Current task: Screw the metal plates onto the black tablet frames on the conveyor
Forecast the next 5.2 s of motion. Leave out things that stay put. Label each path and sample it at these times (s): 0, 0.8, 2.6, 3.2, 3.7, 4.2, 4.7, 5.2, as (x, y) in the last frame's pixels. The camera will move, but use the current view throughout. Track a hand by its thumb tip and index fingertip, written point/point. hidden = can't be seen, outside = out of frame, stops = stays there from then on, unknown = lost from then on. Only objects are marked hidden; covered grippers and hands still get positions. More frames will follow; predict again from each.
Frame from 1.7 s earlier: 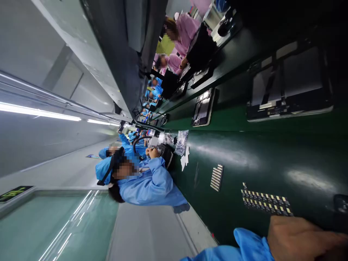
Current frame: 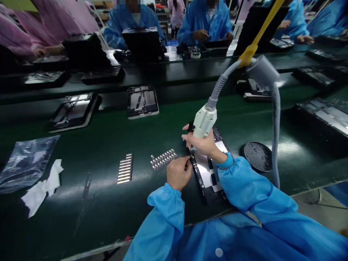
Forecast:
white electric screwdriver: (204, 122) (198, 130) (211, 123) (221, 123) (284, 121) (291, 121) (295, 124) (297, 132)
black tablet frame: (209, 167) (250, 93) stops
black tablet frame: (142, 102) (142, 102) hidden hidden (209, 163) (204, 164) (214, 164) (214, 163)
left hand: (187, 161)/(190, 157) (174, 158)/(181, 153) unknown
right hand: (183, 136)/(184, 131) (179, 141)/(180, 136) (207, 137)/(213, 134) (214, 138)/(216, 134) (267, 130)/(263, 126) (269, 124)/(269, 123) (271, 128)/(270, 123) (271, 134)/(271, 131)

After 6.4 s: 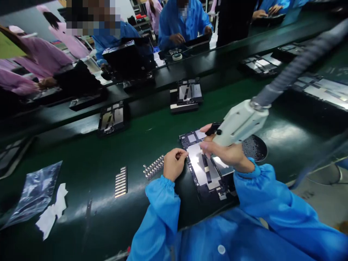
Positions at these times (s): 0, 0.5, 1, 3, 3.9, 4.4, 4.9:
white electric screwdriver: (239, 123) (187, 128) (184, 131) (275, 121) (184, 123) (181, 131) (248, 114)
strip of small metal plates: (154, 167) (154, 167) (154, 167) (167, 165) (146, 180) (155, 169) (155, 169)
left hand: (187, 153)/(186, 155) (187, 154)/(184, 152) (186, 155)/(185, 151) (172, 171)/(170, 167) (167, 158)/(168, 158) (161, 158)/(163, 155) (209, 201)/(210, 185)
right hand: (199, 142)/(200, 131) (170, 144)/(172, 137) (168, 148)/(174, 146) (250, 127)/(252, 122) (168, 139)/(169, 133) (167, 143)/(170, 140) (213, 124)/(217, 117)

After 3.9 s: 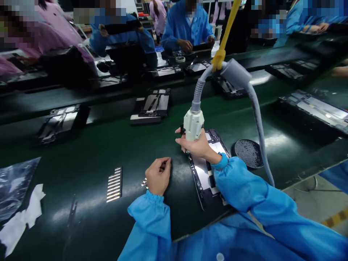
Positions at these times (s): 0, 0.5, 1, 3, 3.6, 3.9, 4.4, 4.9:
white electric screwdriver: (193, 125) (189, 133) (259, 121) (252, 118) (277, 131) (269, 132) (271, 132) (252, 126)
black tablet frame: (209, 170) (209, 170) (215, 170) (134, 110) stops
black tablet frame: (152, 104) (152, 104) (152, 104) hidden (201, 159) (209, 161) (204, 162) (207, 164)
strip of small metal plates: (145, 183) (155, 170) stops
left hand: (169, 160)/(170, 159) (163, 159)/(164, 156) (213, 206)/(214, 189) unknown
right hand: (176, 140)/(176, 134) (174, 144)/(176, 140) (223, 128)/(227, 121) (239, 129)/(239, 125) (253, 137)/(253, 132) (248, 139)/(249, 134) (249, 139)/(250, 132) (213, 142)/(213, 131)

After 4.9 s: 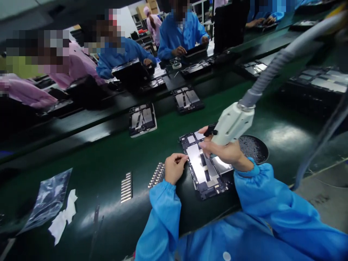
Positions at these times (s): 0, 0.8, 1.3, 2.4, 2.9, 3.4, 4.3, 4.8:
white electric screwdriver: (232, 124) (185, 129) (180, 138) (282, 120) (259, 126) (256, 128) (198, 122) (197, 120)
left hand: (187, 157)/(186, 158) (186, 156)/(183, 152) (168, 163)/(168, 161) unknown
right hand: (198, 144)/(199, 133) (170, 144)/(172, 140) (169, 149)/(171, 146) (252, 128)/(254, 126) (241, 135)/(242, 131) (239, 136)/(239, 130) (185, 137)/(186, 131) (180, 135)/(182, 129)

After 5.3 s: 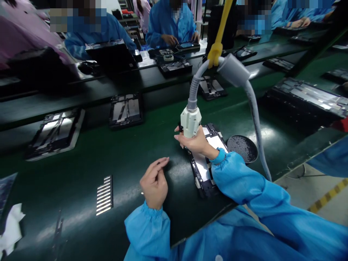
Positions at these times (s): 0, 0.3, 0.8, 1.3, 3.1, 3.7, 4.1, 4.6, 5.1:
white electric screwdriver: (190, 122) (203, 119) (228, 133) (205, 138) (191, 137) (263, 114) (267, 117) (272, 120) (261, 121)
black tablet frame: (207, 161) (208, 164) (179, 116) (96, 120) stops
black tablet frame: (126, 110) (126, 110) (126, 110) (110, 114) hidden hidden (191, 157) (202, 154) (206, 153)
left hand: (162, 168)/(169, 163) (217, 197)/(223, 186) (180, 140)/(179, 132) (109, 133)/(114, 130) unknown
right hand: (175, 136)/(176, 132) (180, 133)/(181, 126) (208, 144)/(208, 133) (194, 147)/(192, 140) (189, 148)/(190, 141) (234, 125)/(236, 120) (242, 125)/(245, 121) (247, 126)/(248, 121) (240, 128)/(242, 123)

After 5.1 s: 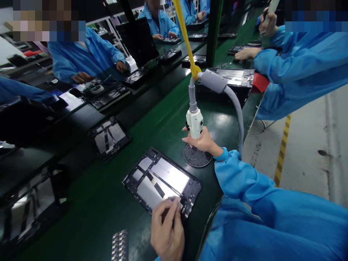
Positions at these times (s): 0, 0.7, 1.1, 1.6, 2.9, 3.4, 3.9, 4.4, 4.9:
white electric screwdriver: (195, 123) (165, 146) (110, 179) (111, 183) (191, 124) (177, 130) (176, 133) (149, 153) (119, 173)
black tablet frame: (162, 186) (162, 191) stops
strip of small metal plates: (120, 246) (120, 246) hidden hidden hidden hidden outside (129, 243) (131, 240)
left hand: (174, 208)/(176, 202) (141, 202)/(141, 203) (143, 197)/(139, 196) (144, 198)/(141, 193) unknown
right hand: (181, 140)/(182, 133) (138, 186)/(138, 162) (94, 220)/(94, 201) (100, 220)/(104, 211) (173, 143)/(178, 138) (166, 148)/(168, 142) (167, 151)/(166, 142) (127, 195)/(125, 179) (106, 206)/(108, 193)

